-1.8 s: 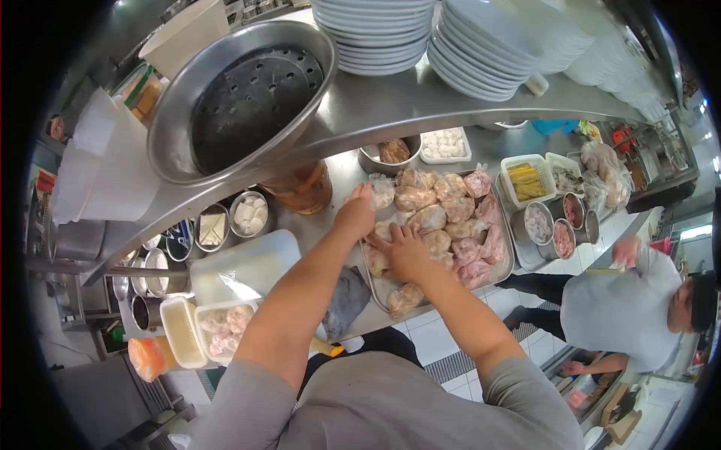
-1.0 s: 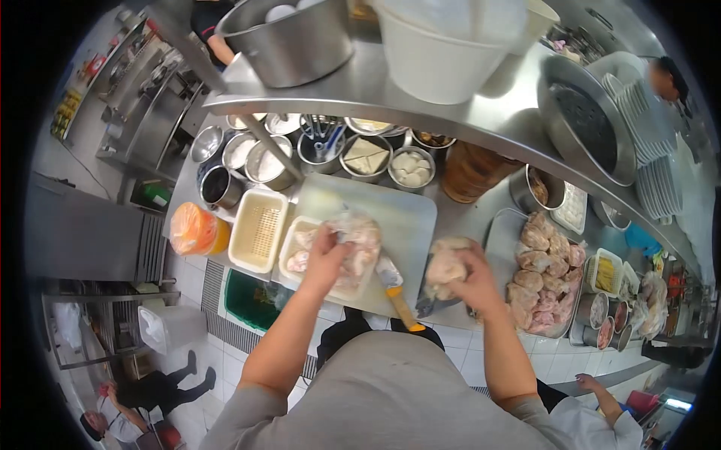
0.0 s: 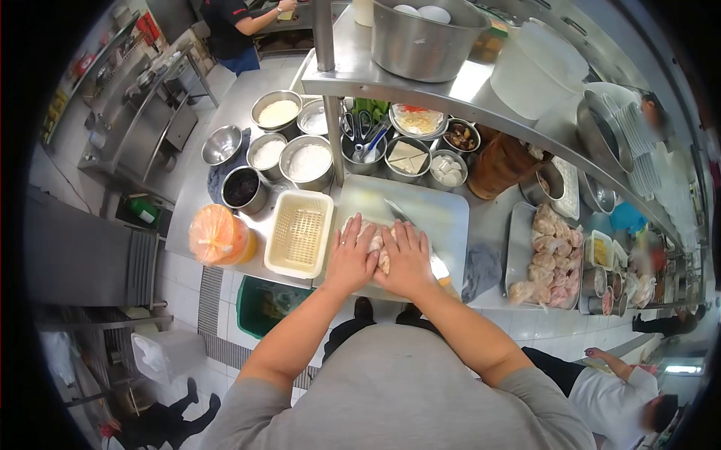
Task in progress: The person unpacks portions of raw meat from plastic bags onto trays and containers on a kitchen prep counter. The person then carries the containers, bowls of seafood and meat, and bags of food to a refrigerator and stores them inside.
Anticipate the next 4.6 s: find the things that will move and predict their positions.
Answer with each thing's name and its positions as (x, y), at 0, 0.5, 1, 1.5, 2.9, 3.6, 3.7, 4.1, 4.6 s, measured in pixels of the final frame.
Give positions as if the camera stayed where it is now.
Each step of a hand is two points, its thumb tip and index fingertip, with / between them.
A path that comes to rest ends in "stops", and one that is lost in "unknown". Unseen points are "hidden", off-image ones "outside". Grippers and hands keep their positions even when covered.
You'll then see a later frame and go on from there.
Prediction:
white basket of pale meat packets: (377, 256) (382, 255) (378, 227) (371, 226) (387, 229) stops
white basket of yellow rolls: (600, 251) (600, 251) (600, 251) (600, 251) (448, 232) (387, 218) stops
cream perforated plastic basket: (300, 233) (300, 233) (300, 233) (300, 233) (301, 233) (278, 226) (276, 227) (328, 251) (507, 246)
left hand: (376, 250)/(372, 222) (350, 275)/(329, 255) (363, 250)/(347, 229) (353, 241)/(330, 230) (287, 261)/(268, 254) (251, 250)/(241, 253) (243, 253)/(233, 257) (295, 329)/(267, 328) (493, 270)/(487, 275)
right hand: (377, 262)/(388, 225) (428, 253)/(431, 247) (418, 279)/(416, 273) (592, 254)/(587, 250) (477, 272)/(473, 267) (451, 271)/(446, 270) (480, 274)/(477, 271) (562, 262)/(570, 238) (566, 261)/(561, 232)

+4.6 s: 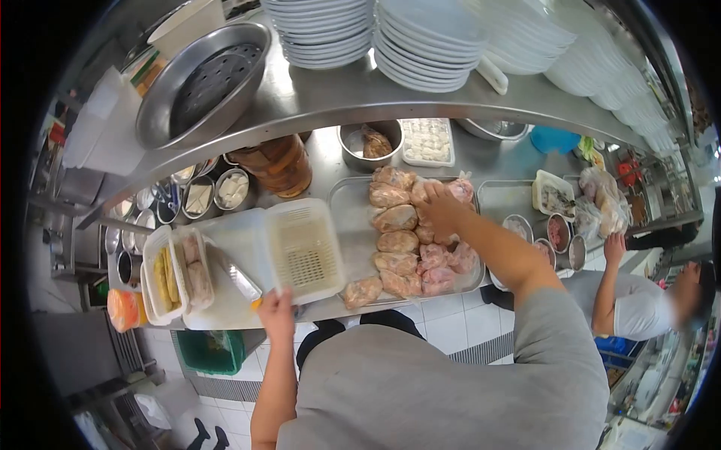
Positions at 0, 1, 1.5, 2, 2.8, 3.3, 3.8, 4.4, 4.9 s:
tan bagged meat portion: (362, 292) (362, 292) (362, 292) (362, 292) (362, 292) (362, 292) (362, 292) (363, 288) (280, 262)
tan bagged meat portion: (390, 187) (390, 187) (390, 187) (390, 187) (390, 187) (390, 187) (381, 188) (294, 201) (296, 227)
tan bagged meat portions: (397, 252) (397, 252) (393, 256) (391, 258) (287, 229) (280, 234) hidden hidden hidden
tan bagged meat portions: (427, 205) (303, 261) (300, 259) (303, 252) (291, 263) (281, 271) (290, 262) (290, 262) hidden
left hand: (283, 287)/(285, 292) (288, 278)/(289, 286) (274, 277)/(259, 268) (330, 286)/(322, 252) (327, 282)/(318, 255) (323, 293)/(312, 261) (327, 261)/(310, 228) (366, 297)/(370, 277) (288, 275)/(269, 258)
right hand: (437, 232)/(414, 195) (292, 266)/(300, 239) (410, 277)/(393, 247) (392, 275)/(384, 249) (280, 238)/(291, 219) (285, 241)/(292, 225) (389, 201)/(385, 175) (293, 216)/(306, 186) (392, 226)/(386, 200)

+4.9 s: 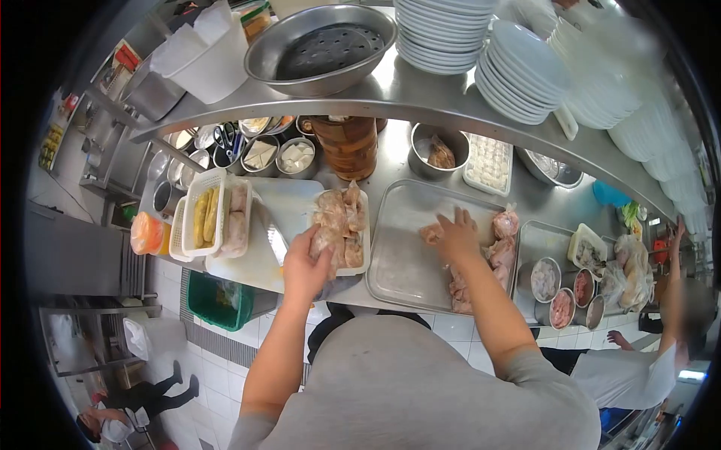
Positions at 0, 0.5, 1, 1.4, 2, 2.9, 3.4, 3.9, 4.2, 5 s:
cream perforated plastic basket: (180, 234) (180, 234) (180, 234) (172, 238) (269, 264) (407, 251) (403, 246) stops
tan bagged meat portion: (328, 234) (319, 247) (319, 247) (319, 247) hidden hidden hidden hidden hidden hidden
tan bagged meat portion: (435, 234) (366, 228) (352, 240) (352, 240) hidden hidden hidden hidden hidden hidden
large clear plastic bag of pink meat: hidden hidden hidden hidden (628, 250) (628, 250) (628, 248) (641, 240) (613, 252) (487, 284)
left hand: (332, 248)/(318, 227) (329, 245)/(309, 223) (179, 261)/(187, 266) (171, 261)/(176, 259) (237, 289)/(244, 275) (369, 282)/(377, 289) (351, 362)/(345, 359) (382, 352)/(379, 352) (440, 292)/(439, 283) (481, 282)/(491, 265)
right hand: (438, 234)/(440, 209) (380, 231)/(387, 223) (373, 279)/(385, 267) (395, 307)/(401, 295) (476, 334)/(478, 326) (618, 262)/(630, 258) (630, 245)/(634, 242) (653, 243)/(653, 243) (629, 256)/(630, 249) (494, 294)/(504, 273)

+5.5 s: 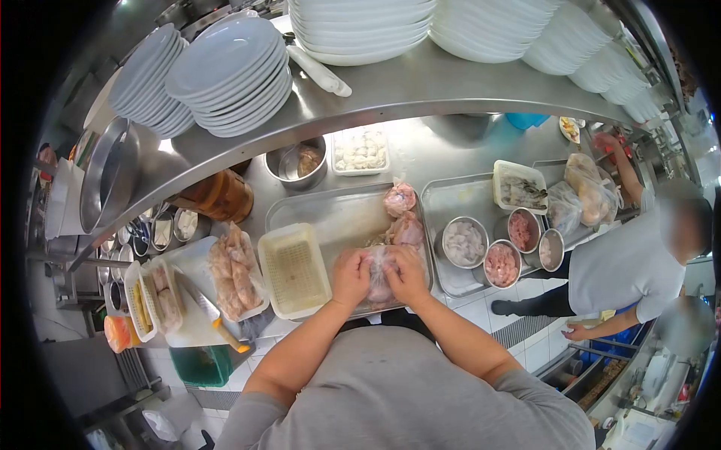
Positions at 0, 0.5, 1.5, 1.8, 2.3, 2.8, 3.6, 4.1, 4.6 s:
large clear plastic bag of pink meat: (379, 273) (388, 279) (363, 236) (365, 230) (364, 218) (351, 228) (370, 230) (379, 210) (304, 231)
raw pink meat piece: hidden hidden hidden (342, 208) (263, 250) (276, 247) stops
raw pink meat piece: hidden hidden hidden (362, 200) (301, 234) (295, 236) stops
raw pink meat piece: hidden hidden hidden hidden hidden hidden (364, 234) (287, 273) (288, 272)
raw pink meat piece: hidden hidden hidden hidden hidden hidden hidden (390, 215) (371, 222)
left hand: (368, 258)/(367, 257) (374, 252)/(373, 249) (341, 246)/(329, 233) (348, 218)/(335, 199) (276, 256)/(255, 251) (327, 242)/(331, 225) (368, 243)/(354, 224) (297, 280)/(279, 276) (281, 243)/(274, 224)
right hand: (385, 266)/(389, 255) (380, 268)/(372, 260) (357, 220)/(364, 201) (364, 212)/(369, 189) (304, 240)/(307, 214) (356, 213)/(356, 207) (373, 225)/(379, 212) (400, 202)/(397, 192) (386, 208)/(380, 193)

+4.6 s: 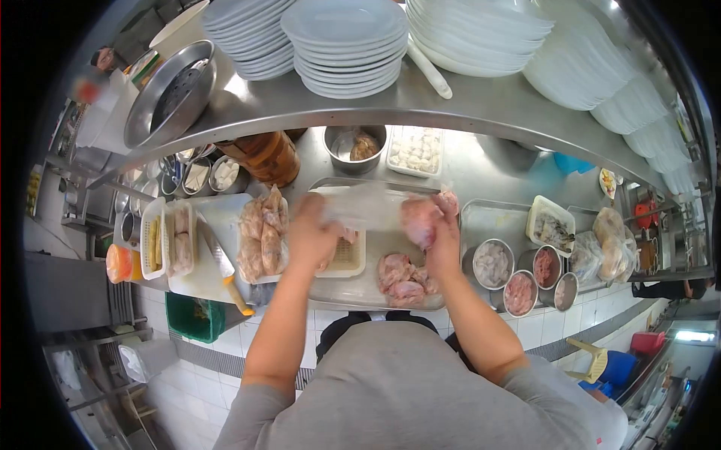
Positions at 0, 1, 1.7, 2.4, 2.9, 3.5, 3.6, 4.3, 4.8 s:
cream perforated plastic basket: (335, 238) (336, 227) (339, 229) (342, 224) stops
large clear plastic bag of pink meat: (358, 211) (307, 237) (305, 243) (343, 254) (337, 249) (330, 244) hidden hidden hidden
round pink bagged meat portion: (446, 202) (446, 202) (359, 203) (326, 205) (326, 205) (326, 205) (326, 205) hidden hidden
pink bagged meat portion: (444, 238) (444, 238) (444, 238) (433, 242) (433, 239) (352, 190) stops
pink bagged meat portion: (406, 294) (406, 294) (406, 294) (406, 294) (406, 294) (406, 294) (406, 294) (413, 284) (339, 243)
pink bagged meat portion: (394, 270) (394, 270) (394, 270) (394, 270) (394, 270) (394, 270) (394, 270) (362, 231) (346, 217)
raw pink meat piece: (419, 220) (358, 241) (358, 241) (358, 241) (358, 241) (358, 241) hidden hidden hidden
left hand: (328, 217)/(325, 198) (329, 248)/(320, 246) (305, 251)/(298, 240) (344, 263)/(345, 238) (317, 228)/(312, 199) (323, 244)/(327, 217) (349, 264)/(356, 242) (360, 243)/(368, 214) (330, 248)/(325, 223)
right hand: (435, 212)/(432, 197) (405, 206)/(411, 182) (363, 214)/(366, 188) (435, 249)/(435, 232) (433, 239)/(440, 225) (388, 221)/(394, 202) (418, 267)/(415, 246) (420, 289)/(426, 279) (351, 249)/(356, 231)

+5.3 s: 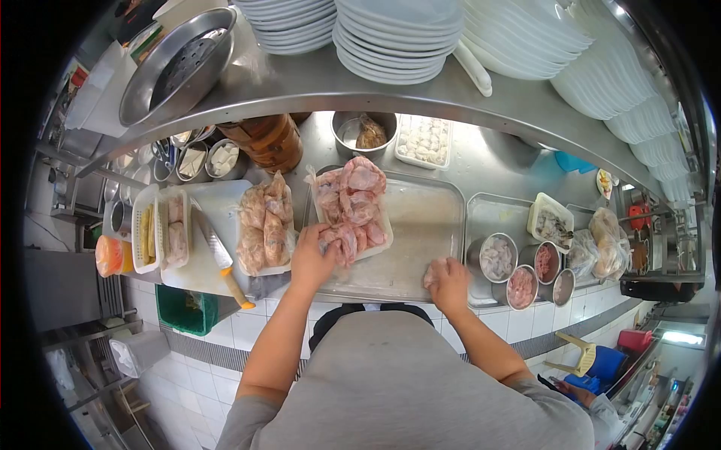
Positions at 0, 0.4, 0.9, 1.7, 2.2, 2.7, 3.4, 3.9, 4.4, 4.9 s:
cream perforated plastic basket: (266, 226) (266, 226) (266, 226) (266, 226) (266, 226) (266, 226) (266, 226) (262, 225) (353, 223) (359, 225)
cream perforated plastic basket: (351, 215) (351, 215) (351, 215) (346, 204) (355, 200) (367, 195) (363, 221) (363, 221) hidden hidden
large clear plastic bag of pink meat: hidden hidden hidden hidden hidden (226, 337) (193, 300) stops
pink bagged meat portion: (437, 276) (368, 221) hidden hidden hidden hidden hidden hidden hidden hidden
left hand: (335, 241)/(326, 224) (340, 234)/(336, 200) (341, 222)/(338, 192) (333, 236)/(319, 212) (279, 289)/(277, 282) (187, 348)/(192, 349) (234, 247)/(234, 238) (230, 241)/(232, 237) (307, 235)/(311, 229) (311, 226)/(315, 218)
right hand: (436, 280)/(436, 259) (370, 224)/(366, 192) (350, 204)/(341, 171) (365, 198)/(370, 170) (390, 213)/(388, 203) (390, 209)/(389, 202) (345, 264)/(345, 247) (289, 216)/(293, 204) (396, 213)/(401, 200) (402, 227)/(404, 219)

